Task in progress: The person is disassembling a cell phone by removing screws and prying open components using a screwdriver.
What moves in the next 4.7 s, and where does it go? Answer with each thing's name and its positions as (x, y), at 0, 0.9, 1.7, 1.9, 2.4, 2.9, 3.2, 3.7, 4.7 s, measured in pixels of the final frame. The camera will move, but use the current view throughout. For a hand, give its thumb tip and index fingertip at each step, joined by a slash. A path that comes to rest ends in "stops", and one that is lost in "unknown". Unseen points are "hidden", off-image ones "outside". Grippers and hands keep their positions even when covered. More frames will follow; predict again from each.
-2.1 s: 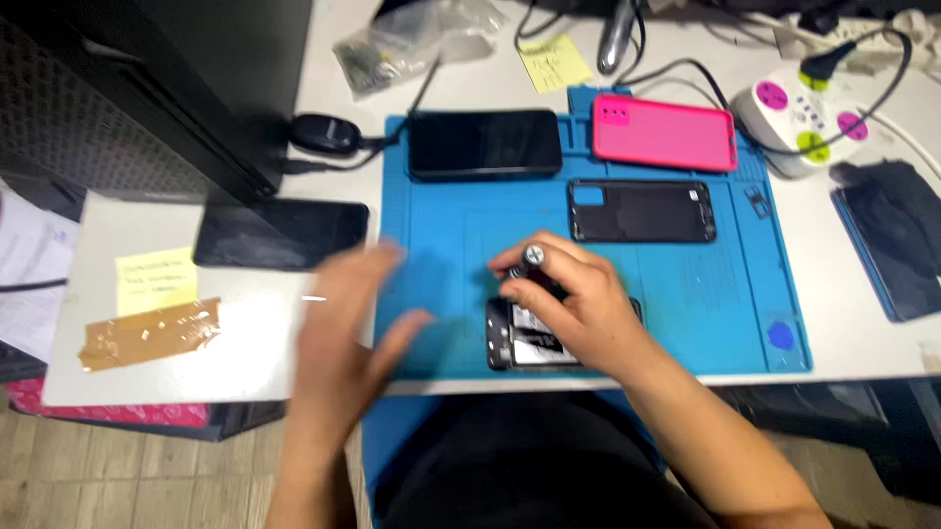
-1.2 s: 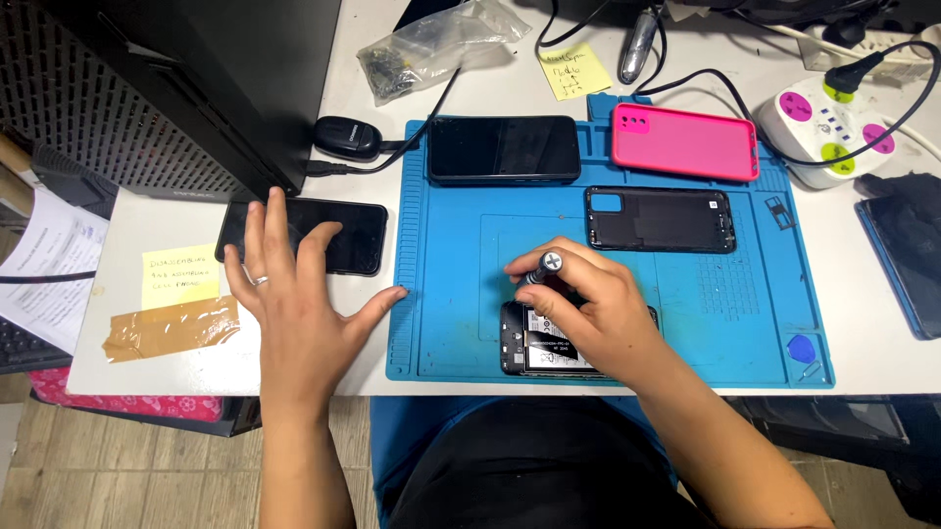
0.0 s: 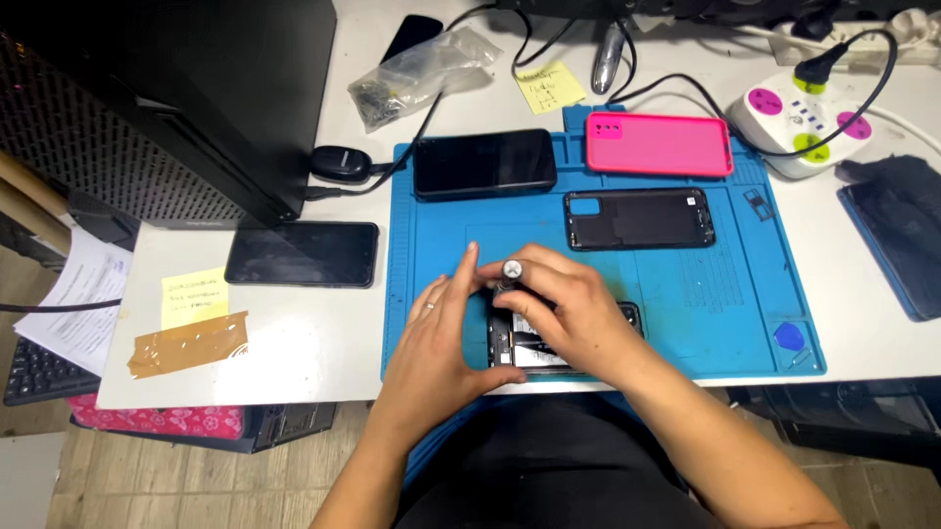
metal precision screwdriver: (506, 281) (494, 264) (511, 263) (504, 256) (496, 264) (504, 258) (504, 258) (507, 263) (536, 253)
left hand: (527, 380)/(471, 246) (526, 380)/(456, 242) (524, 379)/(460, 242) (523, 380)/(457, 242) (526, 378)/(457, 240) (525, 378)/(459, 242) (526, 377)/(459, 241) (526, 378)/(463, 243) (491, 321)/(476, 252)
right hand: (500, 289)/(488, 269) (496, 271)/(484, 267) (491, 278)/(481, 268) (500, 270)/(494, 247) (497, 271)/(486, 263) (493, 276)/(492, 255) (495, 275)/(483, 254) (495, 280)/(487, 252) (534, 266)/(520, 249)

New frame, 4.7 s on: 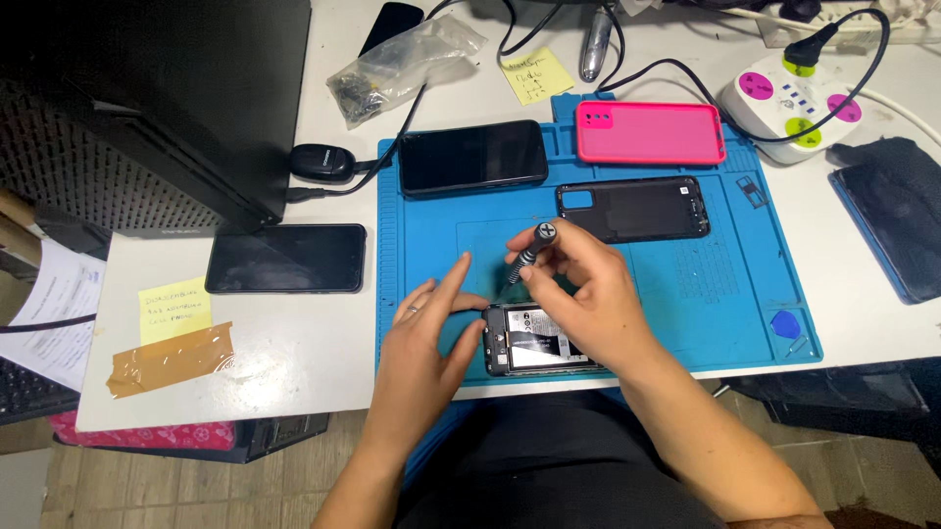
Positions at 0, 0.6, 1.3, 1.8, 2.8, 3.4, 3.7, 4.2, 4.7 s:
metal precision screwdriver: (528, 256) (670, 280) (691, 283) (685, 283) (661, 297) (650, 295) (643, 303) (648, 299) (652, 296)
left hand: (484, 327)/(466, 257) (484, 304)/(495, 291) (366, 327)/(360, 314) (384, 350)/(375, 336) (377, 329)/(367, 313) (373, 330)/(363, 309) (371, 326)/(359, 307) (371, 336)/(358, 307) (374, 336)/(360, 306)
right hand: (526, 269)/(511, 253) (661, 286)/(662, 267) (684, 288)/(690, 271) (682, 287)/(688, 270) (655, 300)/(663, 285) (648, 299)/(661, 282) (642, 310)/(656, 293) (643, 307)/(659, 286) (652, 303)/(669, 282)

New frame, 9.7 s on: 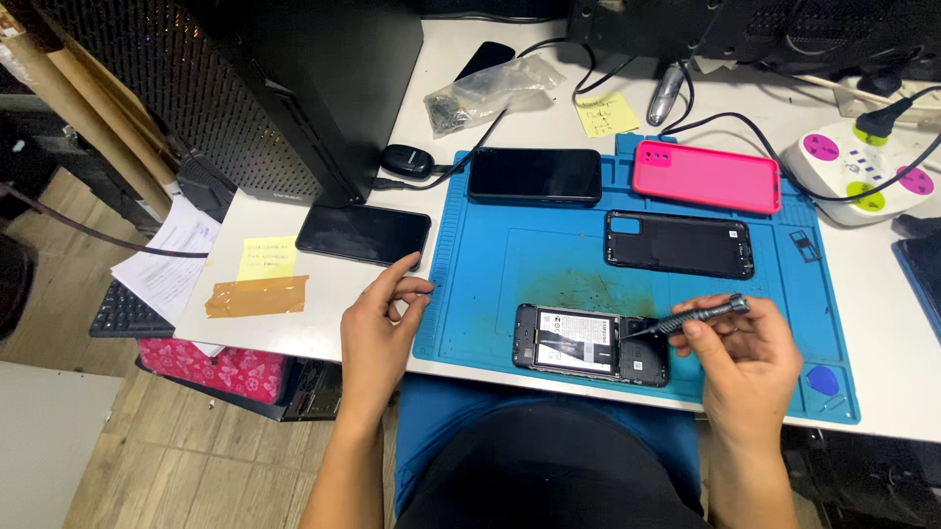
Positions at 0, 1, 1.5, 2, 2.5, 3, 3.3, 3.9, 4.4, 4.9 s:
metal precision screwdriver: (688, 319) (689, 318) (688, 317) (679, 325) (685, 324) (711, 330) (708, 327) (711, 331) (708, 333) (677, 320)
right hand: (691, 319)/(710, 311) (689, 319)/(709, 309) (690, 319)/(708, 309) (676, 327)/(695, 313) (673, 330)/(696, 321) (703, 327)/(722, 326) (703, 327)/(734, 318) (720, 322)/(752, 303) (729, 320)/(748, 300) (686, 321)/(730, 288)

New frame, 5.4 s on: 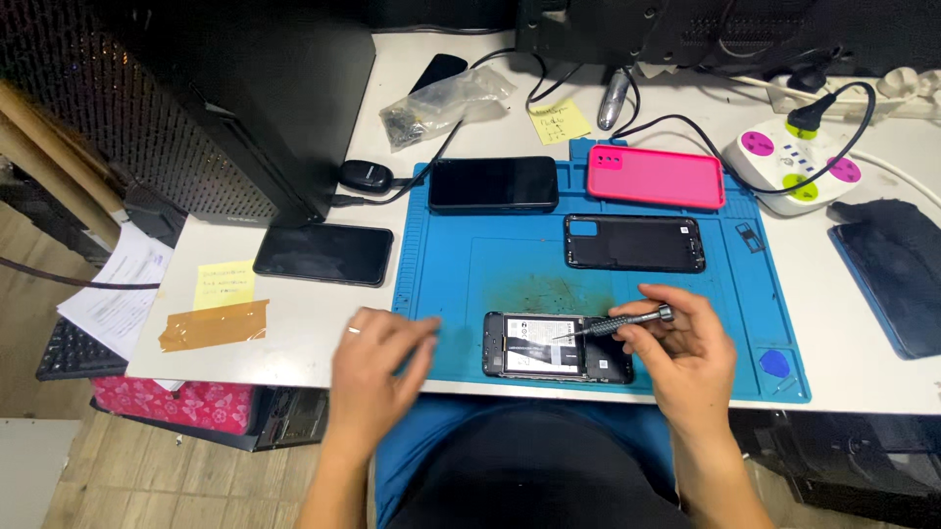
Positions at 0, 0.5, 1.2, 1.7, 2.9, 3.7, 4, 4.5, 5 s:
metal precision screwdriver: (616, 323) (674, 313) (714, 302) (719, 300) (517, 301) (498, 305) (512, 294) (505, 300) (500, 298)
left hand: (424, 332)/(435, 317) (482, 359)/(493, 352) (461, 338)/(474, 299) (469, 335)/(475, 322) (493, 376)/(475, 274) (492, 376)/(474, 276) (493, 377)/(474, 274) (428, 314)/(405, 252) (393, 278)/(357, 246)
right hand: (624, 325)/(648, 287) (680, 300)/(703, 263) (730, 300)/(742, 267) (712, 304)/(718, 284) (516, 302)/(508, 297) (488, 311)/(483, 305) (491, 307)/(499, 294) (494, 314)/(503, 296) (494, 308)/(487, 298)

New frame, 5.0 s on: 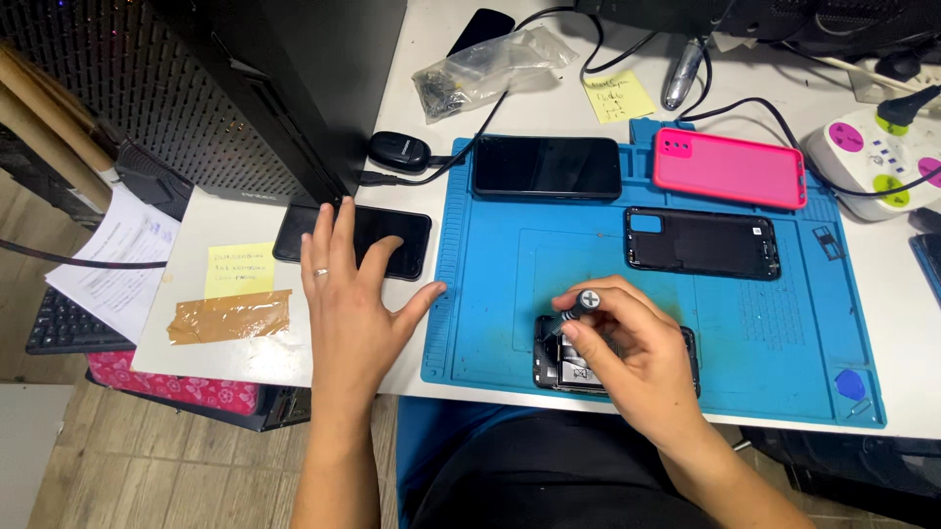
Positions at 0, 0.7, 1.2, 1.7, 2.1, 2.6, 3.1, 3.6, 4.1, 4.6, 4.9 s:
metal precision screwdriver: (572, 313) (577, 313) (573, 311) (587, 311) (589, 312) (606, 299) (604, 299) (602, 301) (602, 298) (593, 312) (590, 317)
left hand: (441, 280)/(400, 239) (565, 400)/(540, 284) (564, 396)/(539, 287) (565, 394)/(540, 290) stops
right hand: (565, 324)/(557, 312) (569, 321)/(562, 303) (576, 315)/(557, 313) (561, 324)/(563, 303) (563, 324)/(563, 310) (592, 314)/(601, 298) (589, 313)/(600, 298) (588, 314)/(597, 299) (589, 311)/(596, 298) (584, 327)/(580, 305) (589, 321)/(569, 317)

